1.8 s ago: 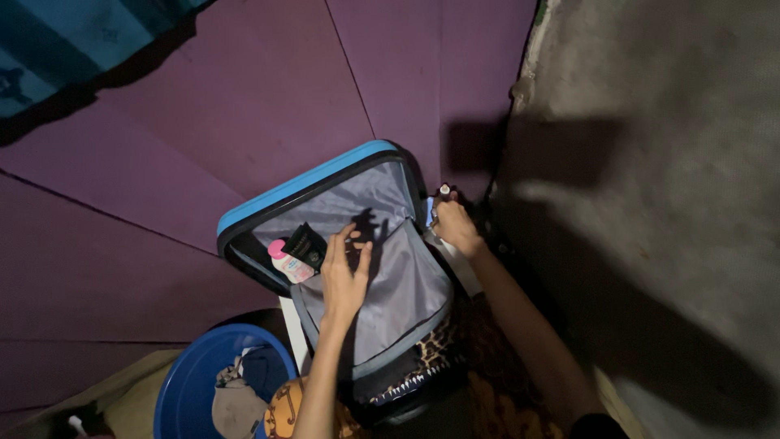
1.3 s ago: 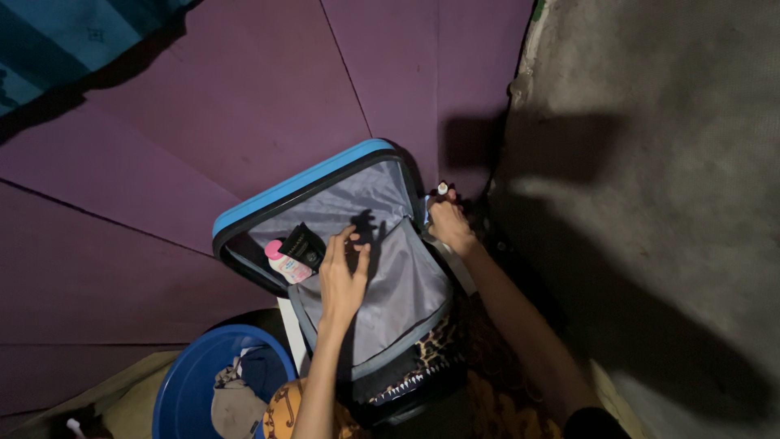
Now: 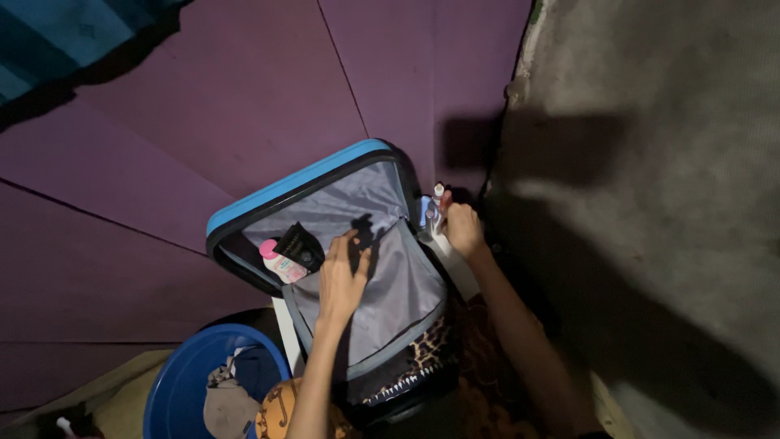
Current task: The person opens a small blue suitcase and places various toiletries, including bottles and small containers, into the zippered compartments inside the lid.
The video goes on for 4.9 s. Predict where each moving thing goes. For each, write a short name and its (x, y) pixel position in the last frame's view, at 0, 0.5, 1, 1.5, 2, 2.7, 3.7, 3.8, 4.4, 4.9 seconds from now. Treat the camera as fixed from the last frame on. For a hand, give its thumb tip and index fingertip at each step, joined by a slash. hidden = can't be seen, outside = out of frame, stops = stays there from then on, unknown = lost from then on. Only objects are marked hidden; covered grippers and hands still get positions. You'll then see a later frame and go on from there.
white bottle with pink cap: (283, 262) (283, 262) (283, 262) (283, 262) (283, 262) hidden hidden hidden (353, 261) (386, 238)
black squeeze tube: (301, 248) (301, 248) (301, 248) (301, 248) (301, 248) (304, 251) (432, 218) (427, 214) (391, 250) (417, 228)
left hand: (366, 250)/(355, 232) (365, 251)/(354, 232) (364, 250)/(352, 231) (361, 250)/(348, 230) (378, 275)/(370, 264) (297, 269)/(280, 243) (292, 256)/(270, 237) (300, 256)/(279, 240) (349, 256)/(328, 228) (394, 266)/(356, 249)
right hand: (449, 219)/(450, 219) (444, 217)/(445, 216) (452, 215)/(456, 204) (459, 219)/(470, 218) (472, 223)/(486, 226) (433, 219)/(435, 211) (419, 224)/(443, 197) (414, 228)/(435, 198) (368, 268)/(368, 246) (388, 246)/(408, 206)

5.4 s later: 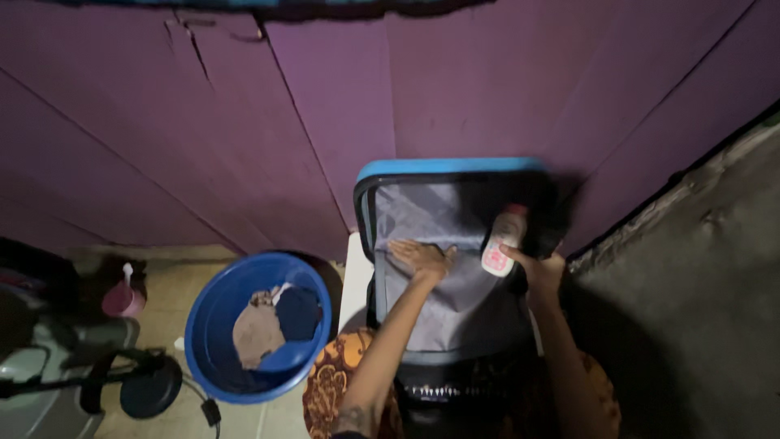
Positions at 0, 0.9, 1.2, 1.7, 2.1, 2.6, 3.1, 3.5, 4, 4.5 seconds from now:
white bottle with pink cap: (503, 241) (573, 229) (570, 228) (565, 228) (556, 229) (548, 228) (543, 228) (526, 228) (526, 231) (533, 235)
black squeeze tube: (539, 250) (610, 260) (605, 258) (599, 254) (590, 252) (583, 249) (575, 250) (560, 243) (561, 245) (569, 252)
left hand: (455, 246)/(407, 239) (472, 258)/(446, 244) (487, 261)/(498, 247) (490, 247)/(507, 239) (475, 250)/(497, 240) (439, 249)/(455, 235) (407, 253)/(407, 241) (443, 245)/(402, 237) (492, 257)/(482, 245) (487, 241)/(462, 225)
right hand: (505, 249)/(520, 242) (568, 242)/(582, 247) (571, 243)/(586, 244) (560, 239)/(581, 242) (552, 239)/(575, 238) (545, 238)/(564, 237) (539, 240)/(558, 234) (525, 239)/(539, 240) (523, 240)/(537, 243) (530, 243)/(545, 247)

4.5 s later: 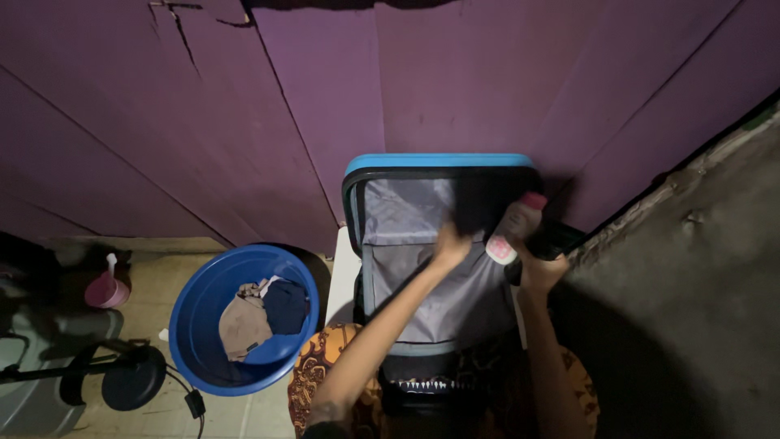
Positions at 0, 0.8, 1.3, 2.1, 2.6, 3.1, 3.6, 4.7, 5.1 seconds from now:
white bottle with pink cap: (516, 228) (511, 226) (534, 221) (536, 225) (534, 225) stops
black squeeze tube: (550, 245) (546, 239) (564, 243) stops
left hand: (471, 234)/(447, 219) (413, 216)/(397, 195) (467, 202)/(472, 184) (425, 233)/(441, 227) (487, 207)/(499, 185) (447, 237)/(472, 231) (425, 238)/(422, 236) (494, 269)/(469, 232) (472, 274)/(444, 231)
right hand: (513, 236)/(527, 240) (509, 236)/(524, 241) (534, 239)/(544, 244) (530, 234)/(552, 235) (529, 236)/(551, 234) (528, 236)/(544, 240) stops

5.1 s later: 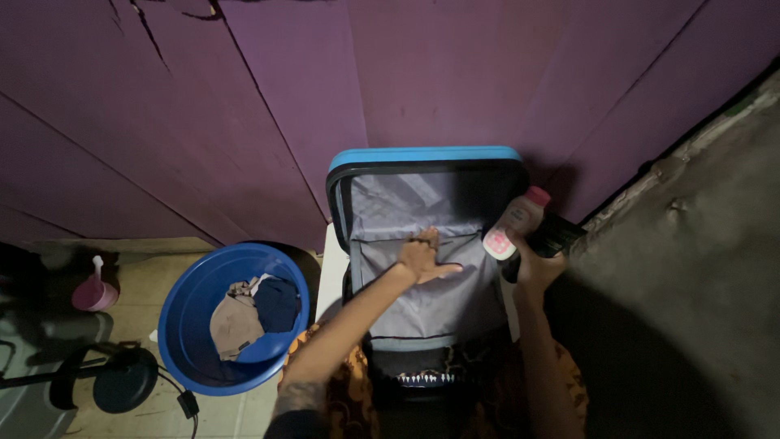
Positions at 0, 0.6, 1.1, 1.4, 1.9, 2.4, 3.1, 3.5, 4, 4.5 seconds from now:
white bottle with pink cap: (517, 223) (516, 224) (515, 222) (516, 222) (517, 225) (517, 224) (529, 223) (534, 224) stops
black squeeze tube: (550, 240) (550, 240) (550, 238) (550, 239) (552, 242) (551, 242) (563, 243) (569, 244) (573, 242) (575, 243)
left hand: (461, 270)/(434, 227) (436, 267)/(402, 236) (419, 237)/(379, 234) (417, 238)/(388, 229) (381, 218)/(349, 188) (406, 229)/(393, 232) (436, 221)/(439, 233) (454, 243)/(452, 255) (436, 200)/(434, 175) (477, 203)/(486, 178)
right hand: (511, 233)/(530, 231) (512, 234)/(530, 233) (509, 232)/(530, 231) (510, 233)/(530, 231) (512, 234)/(531, 235) (512, 238)/(534, 236) (528, 240)/(540, 245) (533, 240)/(546, 242) (539, 235)/(557, 236) (534, 234)/(558, 233)

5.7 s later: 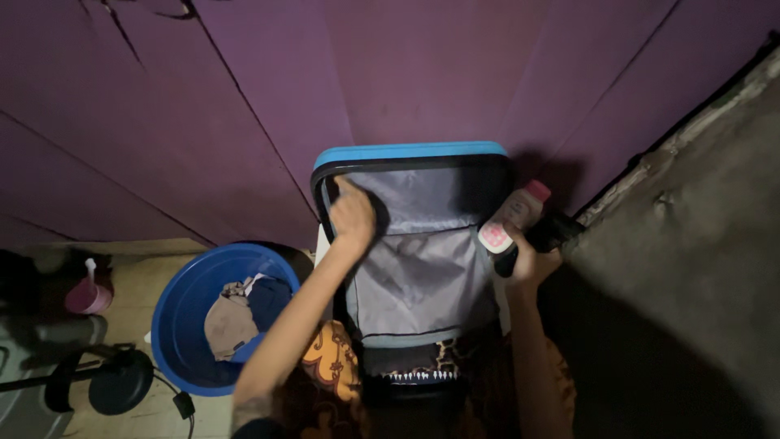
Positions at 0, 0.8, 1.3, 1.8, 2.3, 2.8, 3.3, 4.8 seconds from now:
white bottle with pink cap: (513, 217) (507, 217) (509, 221) (507, 221) (510, 220) (511, 220) (510, 221) (371, 216)
black squeeze tube: (547, 237) (541, 233) (542, 236) (541, 236) (544, 236) (543, 236) (543, 236) (463, 243)
left hand: (360, 200)/(345, 186) (401, 204)/(387, 185) (402, 216)/(379, 191) (463, 205)/(459, 192) (434, 220)/(424, 185) (431, 231)/(419, 223) (420, 209)/(419, 218) (360, 219)/(355, 199)
right hand: (509, 225)/(530, 221) (502, 227)/(522, 222) (502, 232)/(522, 231) (502, 231)/(521, 226) (505, 230)/(523, 229) (505, 231)/(522, 226) (505, 232)/(523, 229) (437, 246)/(442, 236)

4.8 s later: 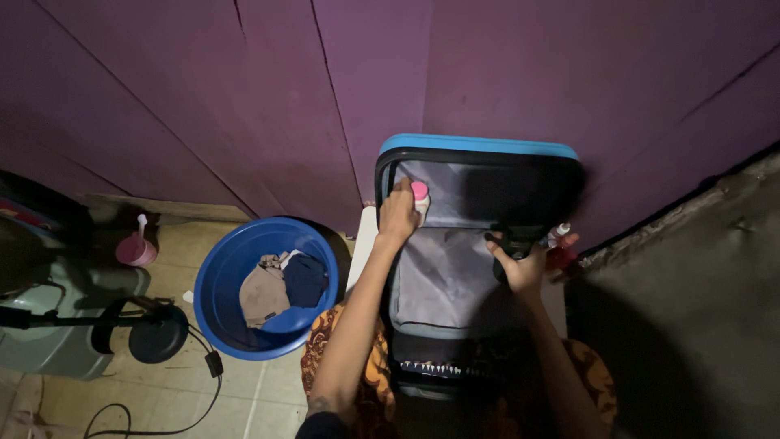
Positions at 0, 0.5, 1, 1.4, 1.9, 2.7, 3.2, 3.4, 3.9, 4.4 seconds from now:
white bottle with pink cap: (418, 205) (417, 204) (421, 205) (414, 208) (422, 201) (407, 204) (398, 206) (404, 202) stops
black squeeze tube: (518, 244) (505, 243) (495, 241) (496, 241) (489, 230) (437, 200) stops
left hand: (410, 206)/(408, 186) (405, 215)/(403, 184) (411, 221)/(407, 178) (447, 224)/(454, 205) (425, 202)/(426, 187) (410, 204)/(409, 175) (424, 211)/(414, 179) (439, 225)/(429, 199) (431, 248)/(417, 221) (425, 228)/(401, 210)
right hand: (491, 243)/(496, 234) (486, 242)/(504, 233) (488, 240)/(495, 241) (498, 232)/(507, 236) (471, 232)/(480, 241) (422, 216)/(439, 209) (425, 224)/(432, 216) (427, 225)/(430, 209) (430, 221)/(440, 217) (434, 224)/(444, 207)

